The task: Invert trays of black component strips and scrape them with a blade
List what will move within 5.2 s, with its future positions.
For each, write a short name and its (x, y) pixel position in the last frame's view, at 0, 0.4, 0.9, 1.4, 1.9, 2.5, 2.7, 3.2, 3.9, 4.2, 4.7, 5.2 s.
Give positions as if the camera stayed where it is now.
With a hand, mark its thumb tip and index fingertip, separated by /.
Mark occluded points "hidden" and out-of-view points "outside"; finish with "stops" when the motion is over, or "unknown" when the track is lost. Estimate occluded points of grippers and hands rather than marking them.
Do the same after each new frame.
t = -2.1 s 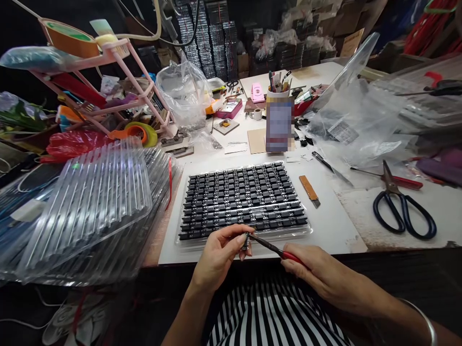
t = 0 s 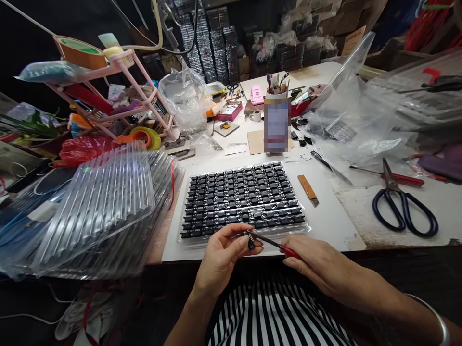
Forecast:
red-handled pliers: (279, 247) (281, 251) (314, 200) (330, 185) (335, 187) stops
orange-handled scraper blade: (308, 188) (308, 188) (308, 188) (308, 188) (308, 188) (314, 177) (320, 189) (331, 194) (326, 270) (320, 289) (312, 290) (315, 285)
small black component: (250, 240) (252, 243) (244, 222) (257, 206) hidden hidden hidden hidden hidden hidden hidden hidden
left hand: (250, 236)/(251, 228) (253, 239)/(255, 229) (248, 225)/(247, 216) (256, 205)/(259, 207) (250, 208)/(256, 205) (252, 205)/(258, 201) (258, 203)/(264, 204) (275, 203)/(279, 204) (273, 242)/(273, 237) (264, 238)/(271, 231) (265, 238)/(274, 230) (270, 239)/(277, 231)
right hand: (286, 259)/(291, 268) (288, 261)/(292, 276) (319, 213)/(317, 222) (326, 194)/(329, 187) (314, 191)/(314, 186) (313, 186)/(313, 183) (314, 190)/(319, 188) (319, 193)/(327, 191) (310, 261)/(295, 245) (306, 274)/(285, 256) (303, 269)/(279, 257) (304, 275)/(285, 256)

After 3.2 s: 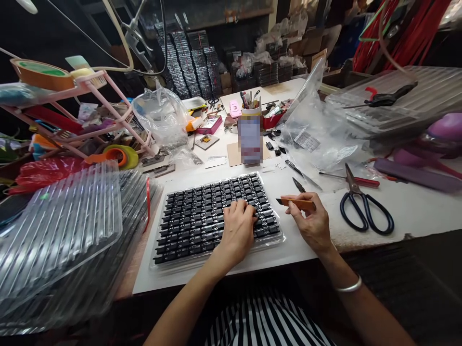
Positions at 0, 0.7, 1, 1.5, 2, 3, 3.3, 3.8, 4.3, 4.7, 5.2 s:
orange-handled scraper blade: (299, 204) (289, 287) (279, 310) (273, 312) (278, 306) (282, 273) (288, 276) (290, 281) (291, 299) (292, 287) (314, 252)
small black component: hidden (242, 261) (236, 264) (238, 264) (241, 265) (242, 268) (244, 263) (250, 264) (252, 263) (252, 263) (251, 249)
left hand: (251, 217)/(255, 217) (241, 262)/(243, 255) (234, 258)/(241, 249) (235, 258)/(245, 248) (239, 259)/(247, 248) (242, 263)/(247, 255) (243, 256)/(250, 251) (249, 255)/(256, 251) (250, 254)/(257, 249) (250, 256)/(256, 251) (248, 248)/(253, 237)
right hand: (289, 203)/(296, 201) (278, 278)/(260, 263) (270, 293)/(246, 278) (268, 289)/(243, 280) (270, 294)/(248, 277) (265, 276)/(254, 270) (269, 275)/(258, 266) (276, 277)/(260, 268) (280, 287)/(261, 274) (277, 281)/(262, 271) (290, 252)/(284, 245)

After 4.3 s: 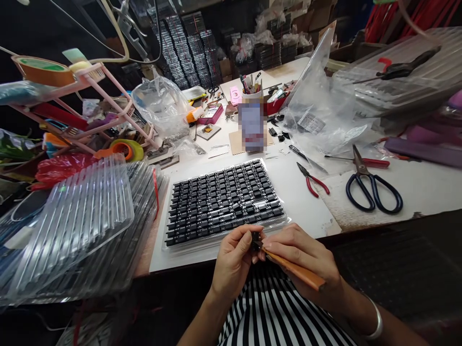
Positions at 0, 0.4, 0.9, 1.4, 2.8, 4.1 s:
orange-handled scraper blade: (293, 268) (295, 258) (319, 226) (313, 205) (270, 177) (270, 177)
small black component: (256, 240) (256, 240) (254, 227) hidden hidden hidden
left hand: (253, 232)/(260, 228) (253, 234)/(259, 230) (251, 226)/(256, 217) (255, 200)/(255, 193) (238, 229)/(232, 206) (253, 203)/(259, 200)
right hand: (283, 259)/(264, 247) (280, 254)/(265, 245) (293, 228)/(287, 221) (294, 207)/(292, 203) (280, 195)/(273, 189) (282, 194)/(275, 190)

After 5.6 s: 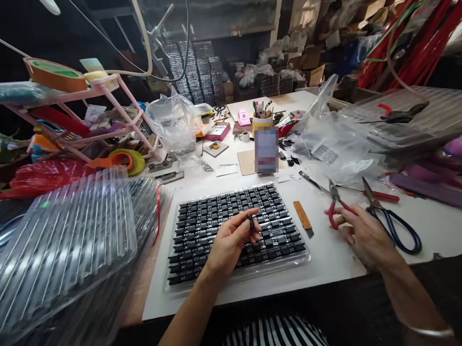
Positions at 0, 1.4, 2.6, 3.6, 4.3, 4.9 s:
red-handled pliers: (336, 200) (268, 263) (269, 261) (290, 265) (325, 214) (325, 216)
left hand: (251, 221)/(258, 210) (244, 220)/(256, 218) (244, 220)/(254, 218) (245, 216)/(256, 214) (274, 228)/(276, 225) (191, 263)/(194, 246)
right hand: (346, 210)/(337, 211) (277, 268)/(281, 293) (277, 267)/(280, 295) (303, 265)/(306, 296) (326, 218)/(330, 219) (284, 234)/(278, 231)

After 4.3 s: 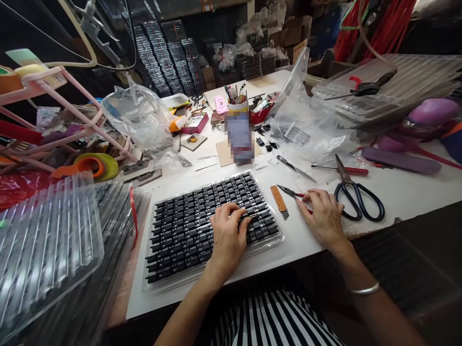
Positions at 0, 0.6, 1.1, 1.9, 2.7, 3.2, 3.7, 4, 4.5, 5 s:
red-handled pliers: (299, 196) (282, 199) stops
left hand: (247, 217)/(248, 214) (163, 262)/(166, 246) (135, 268)/(140, 252) (145, 266)/(140, 241) (152, 264)/(139, 241) (149, 275)/(139, 251) (144, 223)/(141, 214) (142, 225)/(142, 216) (124, 229)/(130, 217) (126, 229)/(131, 216)
right hand: (299, 200)/(304, 200) (256, 221)/(251, 219) (251, 212)/(251, 215) (261, 233)/(254, 212) (261, 218)/(262, 198) (268, 208)/(267, 194) (257, 181)/(254, 185) (253, 185)/(250, 184) (256, 181)/(255, 176) (257, 181)/(256, 176)

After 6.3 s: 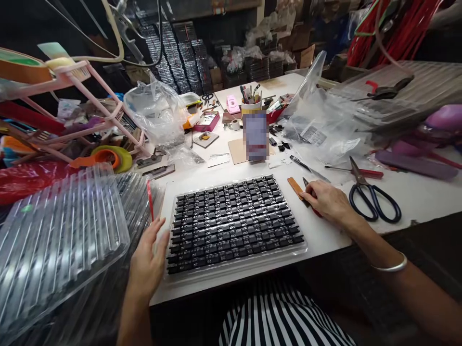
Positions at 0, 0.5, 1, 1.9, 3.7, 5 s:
orange-handled scraper blade: (297, 188) (285, 184) (254, 201) (246, 205) hidden hidden
empty clear ribbed tray: (59, 234) (59, 234) (59, 234) (59, 234) (59, 234) (212, 214)
left hand: (170, 231)/(166, 218) (243, 256)/(246, 235) (255, 256)/(253, 233) (255, 253)/(253, 231) (114, 271)/(125, 249) (135, 265)/(137, 238)
right hand: (301, 192)/(307, 195) (293, 188)/(299, 190) (248, 212)/(249, 180) (245, 212)/(242, 191) unknown

